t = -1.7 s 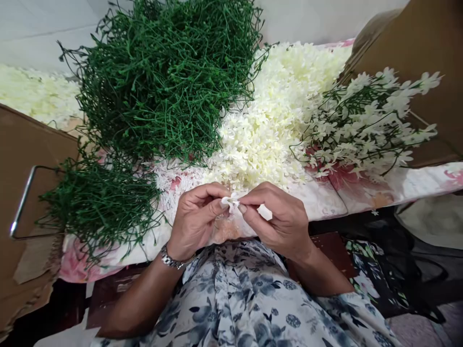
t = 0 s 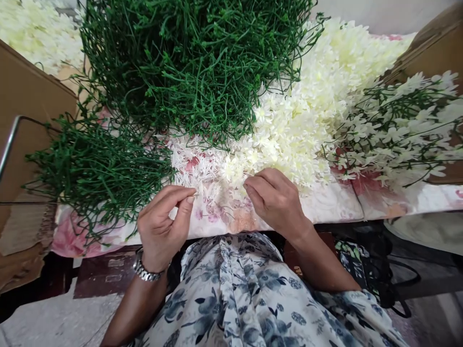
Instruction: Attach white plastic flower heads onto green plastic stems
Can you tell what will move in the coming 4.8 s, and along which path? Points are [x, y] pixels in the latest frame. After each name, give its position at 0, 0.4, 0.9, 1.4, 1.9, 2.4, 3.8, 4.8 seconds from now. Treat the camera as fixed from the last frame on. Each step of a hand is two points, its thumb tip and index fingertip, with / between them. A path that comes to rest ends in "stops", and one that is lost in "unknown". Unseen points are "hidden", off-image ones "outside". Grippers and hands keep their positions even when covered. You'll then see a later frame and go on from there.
white plastic flower head: hidden hidden hidden hidden hidden [284, 201] [290, 215] hidden
left hand: [190, 199]/[196, 193] [203, 209]/[206, 207] [204, 210]/[207, 216] [261, 219]/[268, 223] [285, 208]/[276, 213] [281, 208]/[280, 210] [280, 227]/[291, 222] [224, 205]/[231, 197]
right hand: [251, 185]/[247, 187] [253, 189]/[247, 181] [266, 203]/[257, 195] [281, 230]/[276, 225] [300, 202]/[294, 201] [293, 206]/[285, 206] [292, 216]/[290, 215] [278, 211]/[275, 210]

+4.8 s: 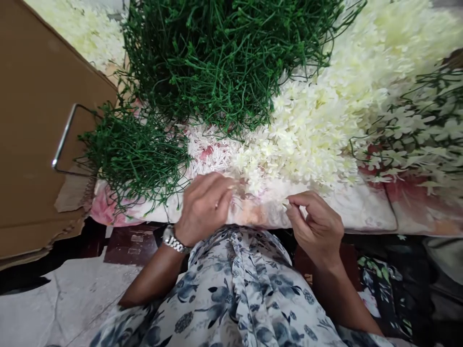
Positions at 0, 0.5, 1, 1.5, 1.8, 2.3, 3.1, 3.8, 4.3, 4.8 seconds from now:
small white plastic stamen: hidden hidden [215, 172] [236, 186] [262, 198] [309, 202] [329, 199] [324, 196] [327, 193] [295, 201]
white plastic flower head: hidden hidden hidden hidden hidden hidden hidden hidden [306, 165] [291, 199]
left hand: [233, 193]/[241, 186] [217, 181]/[219, 185] [208, 177]/[213, 176] [231, 187]/[234, 190] [265, 200]/[263, 208] [295, 213]/[297, 207] [294, 148]/[292, 149] [289, 148]/[285, 154] [309, 174]/[306, 166] [291, 202]/[294, 191]
right hand: [289, 205]/[286, 204] [280, 183]/[274, 179] [255, 162]/[248, 168] [254, 192]/[246, 181] [263, 203]/[261, 196] [308, 205]/[311, 205] [329, 203]/[332, 199] [325, 203]/[326, 199] [329, 205]/[333, 195] [302, 206]/[294, 200]

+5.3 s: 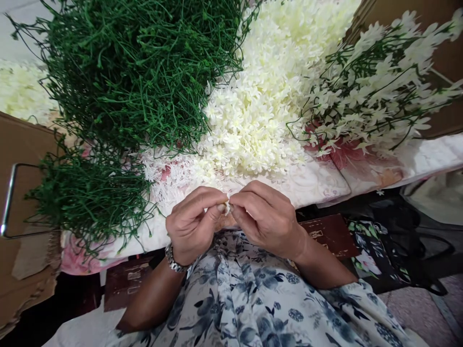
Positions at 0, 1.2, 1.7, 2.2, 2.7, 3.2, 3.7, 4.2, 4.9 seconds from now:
left hand: [224, 204]/[231, 199] [179, 205]/[185, 203] [188, 189]/[197, 186] [142, 201]/[152, 198] [172, 203]/[176, 207] [128, 212]/[135, 209] [159, 191]/[169, 193] [210, 138]/[211, 140] [210, 165]/[211, 173]
right hand: [237, 206]/[230, 207] [232, 210]/[224, 207] [252, 187]/[249, 187] [242, 189]/[246, 193] [245, 194]/[242, 192] [245, 196]/[243, 196] [250, 197]/[249, 199] [254, 192]/[251, 195] [233, 170]/[225, 171]

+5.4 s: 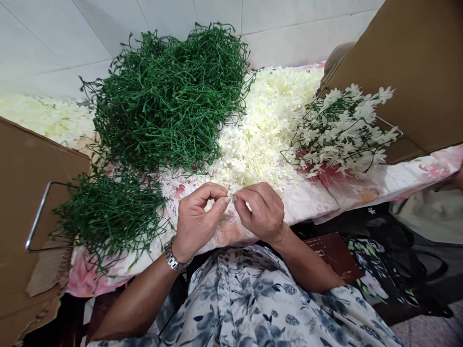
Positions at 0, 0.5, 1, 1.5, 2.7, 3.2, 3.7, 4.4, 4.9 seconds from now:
white plastic flower head: [231, 196] [229, 207] [214, 215] [225, 226] [225, 238] [228, 237] [226, 239] stops
green plastic stem: hidden hidden hidden hidden hidden hidden [142, 230] [212, 234] [209, 240]
left hand: [226, 198]/[228, 202] [225, 206]/[228, 203] [214, 216]/[212, 214] [217, 226]/[224, 225] [159, 232]/[164, 233] [173, 246]/[182, 245] [139, 220]/[143, 219] [212, 234]/[220, 228] [211, 234]/[217, 234]
right hand: [237, 199]/[235, 197] [236, 207]/[233, 209] [235, 220]/[233, 209] [230, 225]/[225, 224] [231, 240]/[221, 239] [234, 238]/[226, 237] [231, 240]/[224, 241] stops

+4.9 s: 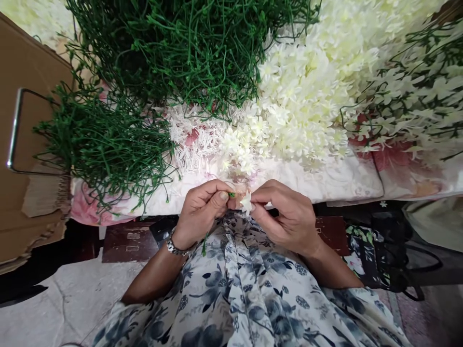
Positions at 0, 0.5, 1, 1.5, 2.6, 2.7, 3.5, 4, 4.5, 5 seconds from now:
white plastic flower head: [247, 203] [242, 199] [242, 200] [243, 200] [244, 203] [243, 205] [240, 205] [237, 201] [236, 198] [229, 192]
green plastic stem: [226, 200] [234, 201] [237, 203] [239, 202] [239, 203] [238, 204] [237, 207] [233, 203] [232, 200] [223, 199]
left hand: [230, 193]/[235, 195] [234, 200]/[239, 204] [234, 204]/[239, 210] [236, 204]/[243, 205] [233, 205]/[238, 212] [233, 206]/[238, 213] [233, 207]/[238, 213] [230, 203]/[235, 207] [231, 200]/[235, 207] [225, 194]/[228, 197]
right hand: [253, 205]/[248, 207] [249, 205]/[245, 206] [252, 207]/[243, 206] [250, 207]/[243, 205] [251, 209]/[243, 208] [252, 209]/[244, 209] [246, 209]/[239, 206] [246, 205]/[239, 203] [245, 200]/[238, 201] [250, 204]/[243, 195]

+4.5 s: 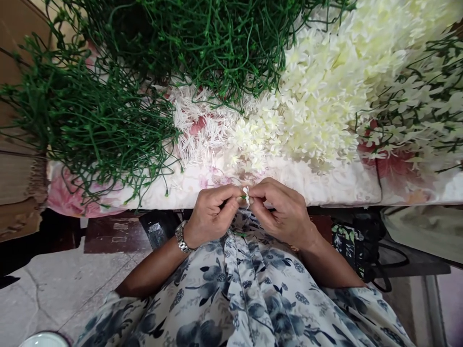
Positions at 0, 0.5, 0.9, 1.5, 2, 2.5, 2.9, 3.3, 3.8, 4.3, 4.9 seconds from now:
white plastic flower head: [246, 197] [239, 189] [218, 190] [204, 186] [198, 174] [209, 173] [215, 186] [218, 187] [217, 201] [227, 212] [224, 202]
green plastic stem: [241, 199] [232, 196] [217, 201] [223, 189] [217, 174] [226, 169] [235, 181] [238, 183] [240, 191] [246, 201] [244, 199]
white plastic flower head: hidden hidden hidden hidden hidden [268, 154] [271, 176] [251, 185] [251, 192] [257, 196] [254, 196]
left hand: [240, 199]/[244, 206] [234, 192]/[237, 195] [227, 199]/[228, 192] [225, 190]/[224, 190] [216, 175]/[214, 177] [231, 175]/[232, 175] [238, 186]/[248, 179] [242, 188]/[245, 185] [241, 195]/[254, 191] [243, 205]/[245, 213] [248, 200]/[242, 215]
right hand: [255, 200]/[248, 200] [263, 205]/[258, 195] [254, 217]/[242, 216] [271, 186]/[265, 183] [279, 155]/[273, 149] [279, 151]/[273, 154] [282, 178]/[278, 177] [258, 197]/[252, 190] [262, 198]/[255, 197] [269, 201]/[260, 202] [266, 202]/[259, 201]

